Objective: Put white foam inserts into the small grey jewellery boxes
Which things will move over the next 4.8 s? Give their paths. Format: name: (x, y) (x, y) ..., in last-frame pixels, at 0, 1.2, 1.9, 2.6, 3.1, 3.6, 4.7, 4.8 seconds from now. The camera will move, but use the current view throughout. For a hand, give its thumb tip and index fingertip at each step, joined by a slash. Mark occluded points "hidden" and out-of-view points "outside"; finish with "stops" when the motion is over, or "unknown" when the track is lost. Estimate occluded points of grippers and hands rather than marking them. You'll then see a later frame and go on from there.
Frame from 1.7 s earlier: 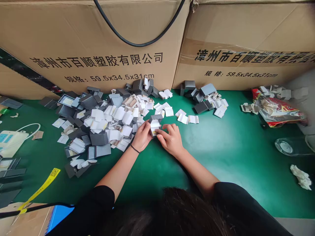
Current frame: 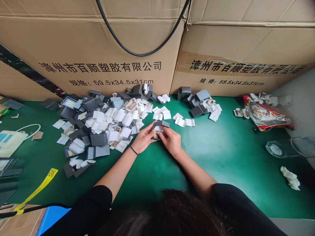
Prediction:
small grey hinged jewellery box: (160, 128) (162, 129) (163, 130) (162, 130) (161, 129) (161, 127) (154, 127) (153, 124)
left hand: (155, 131)/(157, 121) (158, 131)/(158, 122) (157, 132)/(158, 122) (156, 131)/(158, 123) (154, 130)/(158, 122) (155, 130)/(156, 119) (149, 125)/(155, 124) (148, 124)/(156, 124)
right hand: (159, 132)/(160, 127) (159, 131)/(161, 130) (159, 132)/(162, 132) (159, 132)/(162, 132) (158, 132)/(162, 130) (161, 129)/(161, 127) (172, 115)/(172, 113) (170, 109)/(170, 110)

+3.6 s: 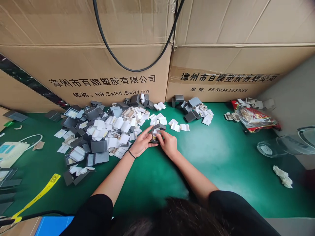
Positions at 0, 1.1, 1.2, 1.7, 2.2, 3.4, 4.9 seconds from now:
small grey hinged jewellery box: (157, 132) (151, 132) (150, 130) (146, 127) (144, 125) (150, 128) (149, 129)
flat white square insert: hidden hidden (167, 117) (161, 113) (155, 132) (153, 125) (149, 126)
left hand: (152, 135)/(153, 125) (146, 131)/(152, 130) (145, 130)/(152, 129) (140, 127)/(148, 125) (138, 127)/(145, 124) (146, 129)/(150, 127) (144, 128)/(149, 128)
right hand: (157, 134)/(158, 132) (167, 121)/(168, 119) (165, 115)/(166, 117) (162, 114)/(163, 115) (157, 133)/(158, 133) (157, 126)/(154, 124) (157, 128)/(149, 121)

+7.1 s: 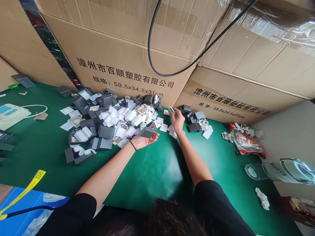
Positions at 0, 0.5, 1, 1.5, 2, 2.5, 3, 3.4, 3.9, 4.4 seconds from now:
folded white foam insert: (171, 110) (162, 124) (164, 125) (162, 125) (160, 123) (160, 125) stops
left hand: (152, 131)/(156, 132) (153, 126)/(158, 126) (154, 126)/(157, 128) (154, 126)/(154, 125) (154, 127)/(155, 124) (155, 127)/(155, 124) (153, 126)/(153, 122) (152, 125)/(153, 126) (153, 126)/(155, 126) (155, 128)/(156, 127)
right hand: (173, 113)/(173, 110) (164, 127)/(165, 122) (167, 126)/(167, 125) (164, 127)/(165, 125) (164, 126)/(163, 125) (159, 130)/(161, 128) (160, 130)/(161, 127) (159, 131)/(161, 123) (163, 128)/(161, 125) (163, 127)/(161, 131)

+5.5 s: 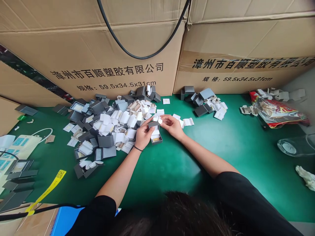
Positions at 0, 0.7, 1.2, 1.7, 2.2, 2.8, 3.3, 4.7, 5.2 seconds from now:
small grey hinged jewellery box: (155, 132) (156, 134) (155, 134) (155, 134) (154, 134) (153, 134) (153, 133) (155, 125) (155, 125)
folded white foam insert: (158, 119) (159, 121) (158, 121) (158, 120) (159, 119) (159, 119) (160, 120) (164, 115) (158, 124)
left hand: (154, 127)/(156, 122) (156, 128)/(157, 122) (155, 128)/(157, 122) (156, 130)/(158, 124) (155, 128)/(156, 120) (154, 128)/(155, 120) (154, 127)/(155, 123) (156, 129)/(145, 114) (155, 129)/(147, 115)
right hand: (161, 124)/(161, 120) (160, 127)/(161, 122) (159, 128)/(157, 119) (160, 126)/(159, 119) (161, 124)/(158, 115) (162, 123)/(158, 116) (161, 125)/(159, 117) (164, 121)/(163, 110) (159, 131)/(155, 119)

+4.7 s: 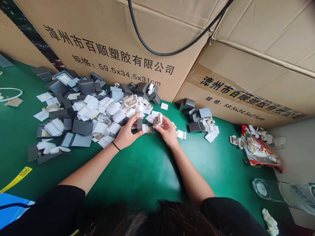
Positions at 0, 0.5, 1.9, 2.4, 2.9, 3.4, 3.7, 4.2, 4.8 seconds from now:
folded white foam insert: (157, 120) (148, 127) (148, 128) (147, 130) (147, 129) (148, 129) (148, 130) (148, 132) (149, 133)
left hand: (144, 132)/(139, 112) (144, 131)/(141, 113) (141, 131)/(143, 115) (142, 131)/(143, 115) (142, 132)/(143, 116) (142, 132)/(143, 116) (142, 132)/(144, 116) (143, 134)/(145, 118) (143, 133)/(147, 118)
right hand: (156, 126)/(158, 114) (147, 135)/(147, 121) (147, 137)/(147, 129) (147, 137)/(147, 132) (148, 138)/(148, 134) (150, 139)/(147, 135) (144, 137)/(148, 126) (144, 135)/(146, 127) (146, 137)/(145, 134)

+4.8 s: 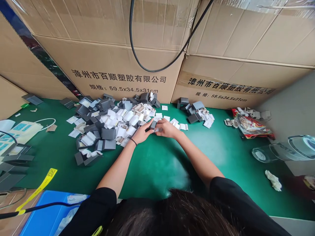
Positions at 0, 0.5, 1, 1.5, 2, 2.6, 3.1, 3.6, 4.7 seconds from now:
small grey hinged jewellery box: (156, 127) (154, 127) (155, 126) (153, 127) (149, 127) (150, 128) (149, 129) (151, 131) (155, 128)
folded white foam insert: (158, 130) (158, 129) (157, 128) hidden hidden hidden (148, 132) (151, 134) (156, 132)
left hand: (154, 130)/(153, 119) (154, 131)/(153, 119) (154, 131)/(154, 119) (154, 130)/(155, 119) (143, 121)/(148, 119) (146, 122)/(150, 121) (144, 123)/(148, 121) (142, 123)/(151, 122) (153, 127)/(154, 125)
right hand: (157, 133)/(155, 131) (156, 134)/(155, 132) (156, 133)/(156, 133) (155, 135)/(156, 134) (148, 130)/(146, 131) (149, 133)/(147, 134) (147, 141)/(145, 135) (154, 131)/(151, 133) (158, 127)/(157, 130)

